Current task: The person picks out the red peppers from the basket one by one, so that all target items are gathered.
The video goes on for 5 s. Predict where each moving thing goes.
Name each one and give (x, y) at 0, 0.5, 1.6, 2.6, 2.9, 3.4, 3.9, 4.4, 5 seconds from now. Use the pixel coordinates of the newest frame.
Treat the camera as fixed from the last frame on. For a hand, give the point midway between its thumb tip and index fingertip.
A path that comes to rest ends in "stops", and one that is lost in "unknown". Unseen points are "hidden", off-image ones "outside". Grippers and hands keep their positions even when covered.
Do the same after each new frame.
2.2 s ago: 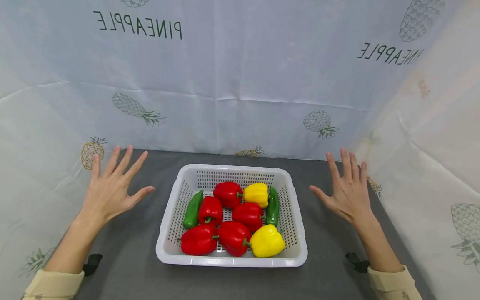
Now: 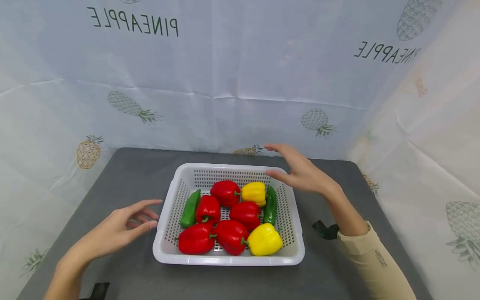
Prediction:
left hand: (156, 216) (160, 225) stops
right hand: (266, 161) (242, 170) (223, 186) (221, 191) (222, 192) (219, 195) stops

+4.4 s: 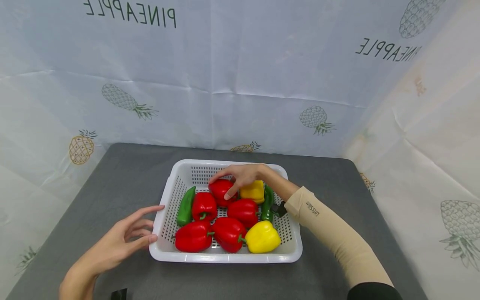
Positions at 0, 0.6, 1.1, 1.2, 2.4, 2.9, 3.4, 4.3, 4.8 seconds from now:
red bell pepper: (223, 193) (223, 192) (224, 189) (224, 188) (249, 170) (272, 161) (294, 159) (309, 168) (308, 177)
right hand: (215, 193) (216, 192) (218, 187) (218, 187) (250, 169) (276, 160) (298, 159) (311, 166) (310, 173)

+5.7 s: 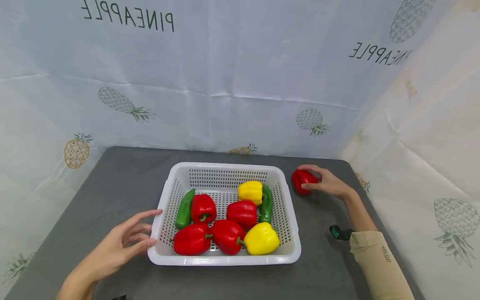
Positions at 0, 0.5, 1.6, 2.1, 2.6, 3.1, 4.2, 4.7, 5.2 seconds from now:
right hand: (302, 179) (304, 178) (305, 176) (307, 177) (303, 175) (304, 175) (301, 174) (302, 166) (294, 161)

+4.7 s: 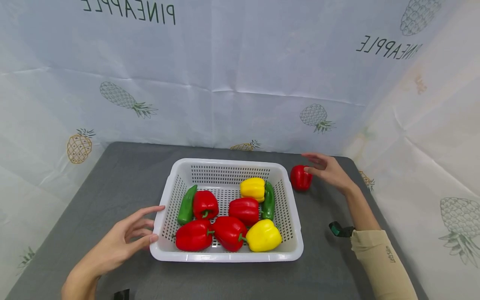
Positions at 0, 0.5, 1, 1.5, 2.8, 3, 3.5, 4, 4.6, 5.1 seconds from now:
right hand: (305, 163) (297, 158) (282, 153) (265, 155) (236, 199) (236, 201) (239, 205) (240, 207) (238, 209) (238, 211)

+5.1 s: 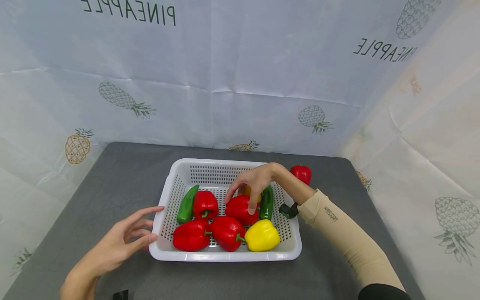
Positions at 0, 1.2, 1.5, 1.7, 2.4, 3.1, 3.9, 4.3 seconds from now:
red bell pepper: (241, 209) (248, 196) (255, 189) (259, 185) (290, 172) (320, 168) (329, 178) (328, 181)
right hand: (237, 211) (248, 193) (255, 185) (261, 181) (294, 168) (327, 164) (335, 175) (333, 178)

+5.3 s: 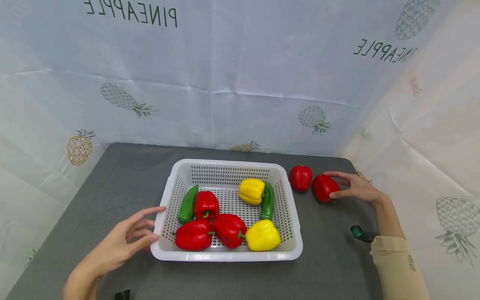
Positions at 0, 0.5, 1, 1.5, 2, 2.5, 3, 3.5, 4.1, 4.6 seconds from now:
right hand: (330, 186) (330, 186) (328, 185) (332, 186) (335, 185) (338, 187) (337, 186) (335, 183) (332, 178) (329, 175)

